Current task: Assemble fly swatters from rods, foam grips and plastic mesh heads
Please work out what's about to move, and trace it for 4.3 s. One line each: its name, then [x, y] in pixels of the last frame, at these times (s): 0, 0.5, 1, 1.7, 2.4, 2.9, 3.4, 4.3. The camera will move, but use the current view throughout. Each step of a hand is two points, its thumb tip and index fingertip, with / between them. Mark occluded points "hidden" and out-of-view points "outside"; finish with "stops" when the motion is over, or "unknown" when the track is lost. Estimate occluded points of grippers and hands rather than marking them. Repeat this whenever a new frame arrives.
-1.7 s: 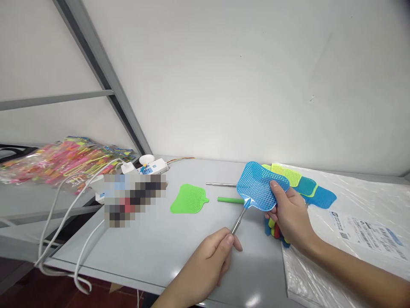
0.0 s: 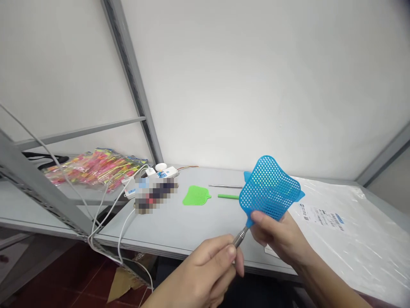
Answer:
blue mesh swatter head: [269, 189] [239, 191] [271, 183] [314, 174] [361, 169] outside hidden hidden
telescopic rod with blue grip: [224, 258] [224, 268] [225, 272] [230, 255] [244, 229] [261, 216] [294, 208] [280, 192]
left hand: [233, 241]/[241, 269] [232, 221]/[241, 238] [240, 232]/[243, 256] [234, 250]/[229, 275] [225, 240]/[219, 254] [197, 241]/[195, 251] [203, 223]/[196, 231] unknown
right hand: [251, 210]/[264, 225] [234, 219]/[237, 234] [254, 206]/[248, 211] [281, 195]/[272, 202] [254, 214]/[248, 222] [289, 202]/[280, 208] [286, 203]/[279, 206] [280, 184]/[264, 190]

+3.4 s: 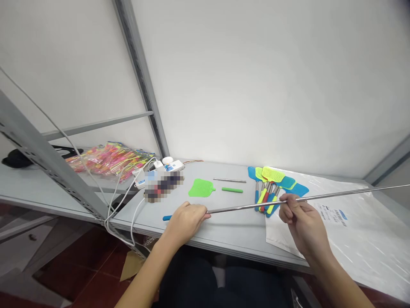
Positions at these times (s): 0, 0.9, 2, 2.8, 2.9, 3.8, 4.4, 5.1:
blue mesh swatter head: hidden hidden [276, 187] [269, 182] [273, 178] [248, 163] [255, 161] [275, 174]
telescopic rod with blue grip: [295, 200] [278, 183] [213, 195] [216, 202] [222, 195] [247, 200] [256, 188] [268, 186]
right hand: [287, 195]/[280, 198] [283, 177]/[266, 182] [245, 189]/[232, 188] [256, 184]/[258, 191] [253, 183]/[251, 186] [244, 190]/[245, 206] [255, 195]/[256, 187] [271, 189]/[271, 182]

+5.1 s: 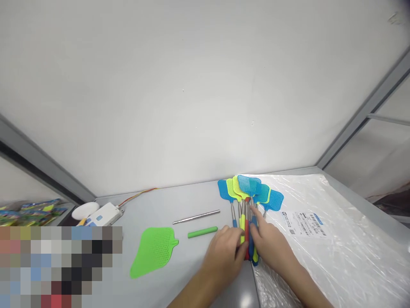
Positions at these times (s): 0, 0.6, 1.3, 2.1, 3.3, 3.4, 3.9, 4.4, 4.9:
steel telescopic rod: [197, 216] [197, 216] [197, 216] [200, 198] [191, 241] [182, 257] outside outside outside
green foam grip: [202, 232] [202, 232] [192, 245] [174, 266] [183, 284] [178, 286] outside hidden hidden
left hand: [243, 243]/[245, 245] [241, 245]/[243, 250] [215, 234]/[217, 232] [173, 267]/[165, 277] [190, 277]/[195, 269] [181, 280]/[190, 267] outside outside outside
right hand: [254, 224]/[251, 207] [245, 223]/[245, 209] [233, 224]/[229, 216] [193, 214]/[190, 216] [172, 275]/[167, 287] [160, 290]/[149, 292] [157, 246]/[155, 290] [139, 269]/outside [130, 285]/[138, 260]

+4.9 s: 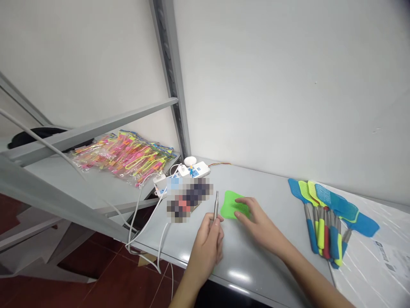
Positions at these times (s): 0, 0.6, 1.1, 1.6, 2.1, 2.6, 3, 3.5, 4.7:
green mesh swatter head: [234, 205] [239, 212] [291, 203] [310, 224] [322, 229] [323, 232] [327, 232] [340, 241] [373, 250]
steel telescopic rod: [215, 218] [226, 222] [255, 235] [271, 253] [272, 263] [271, 263] [277, 272] [285, 282] [316, 293]
green foam grip: hidden [231, 254] [244, 268] [247, 280] [250, 293] [249, 290] [258, 305] outside hidden
left hand: [220, 218]/[224, 223] [224, 211]/[232, 226] [259, 230]/[265, 232] [278, 255]/[278, 253] [278, 263]/[281, 260] [278, 265]/[281, 267] [279, 266]/[292, 281] [291, 277]/[299, 288] [333, 295]/[326, 305]
right hand: [237, 211]/[236, 200] [239, 216]/[246, 203] [292, 209]/[290, 222] [310, 235]/[309, 254] [316, 242]/[301, 233] [317, 246]/[303, 237] [319, 245]/[306, 244] [332, 254]/[321, 258] [362, 268]/[367, 297]

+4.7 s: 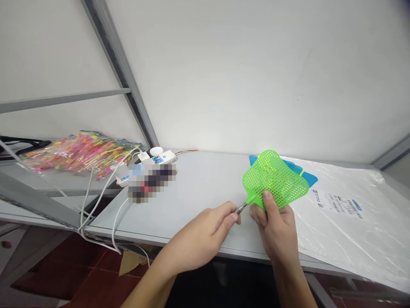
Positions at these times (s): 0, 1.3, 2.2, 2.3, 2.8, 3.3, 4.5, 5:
green mesh swatter head: [274, 181] [292, 184] [400, 204] [404, 183] [384, 148] [349, 121] hidden hidden
steel telescopic rod: [229, 220] [244, 262] [252, 252] [251, 239] [258, 215] [245, 199] [274, 195] [284, 181]
green foam grip: hidden outside [164, 304] [148, 302] [152, 269] [156, 246] [159, 266] [172, 244]
left hand: [237, 215]/[238, 229] [245, 259]/[252, 288] [218, 274]/[208, 276] [211, 268]/[200, 271] [209, 249]/[200, 257] [200, 227]/[200, 231] [207, 245]/[199, 255] [178, 246]/[180, 248]
right hand: [264, 194]/[271, 216] [267, 216]/[256, 218] [258, 244]/[251, 245] [275, 225]/[265, 227] [252, 213]/[244, 219] [246, 190]/[243, 197] [238, 210]/[233, 220] [267, 181]/[261, 189]

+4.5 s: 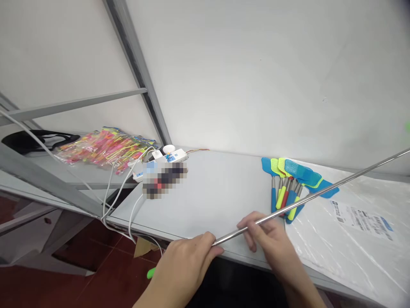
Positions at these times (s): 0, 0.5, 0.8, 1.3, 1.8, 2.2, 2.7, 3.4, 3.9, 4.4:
green mesh swatter head: hidden hidden outside outside outside [370, 208] [294, 197] [301, 150] [299, 161] [286, 161]
steel telescopic rod: [288, 208] [302, 196] [288, 200] [288, 215] [268, 226] [244, 231] [233, 238] [280, 176] [285, 180] hidden
green foam grip: [170, 264] [182, 245] [192, 247] [178, 245] [194, 252] [176, 248] [210, 255] [270, 192] hidden hidden
left hand: [215, 249]/[207, 258] [188, 248]/[189, 249] [195, 246]/[197, 252] [181, 245]/[184, 250] [197, 250]/[198, 258] [186, 246]/[186, 254] [217, 251]/[216, 256] [283, 179]/[277, 180] [290, 178]/[279, 179] [294, 193]/[282, 169]
right hand: [249, 220]/[243, 229] [282, 194]/[274, 200] [252, 208]/[245, 212] [309, 193]/[289, 191] [263, 214]/[239, 204] [330, 200]/[303, 190] [261, 214]/[237, 201] [312, 204]/[305, 208] [301, 199]/[296, 202] [293, 206]/[282, 200]

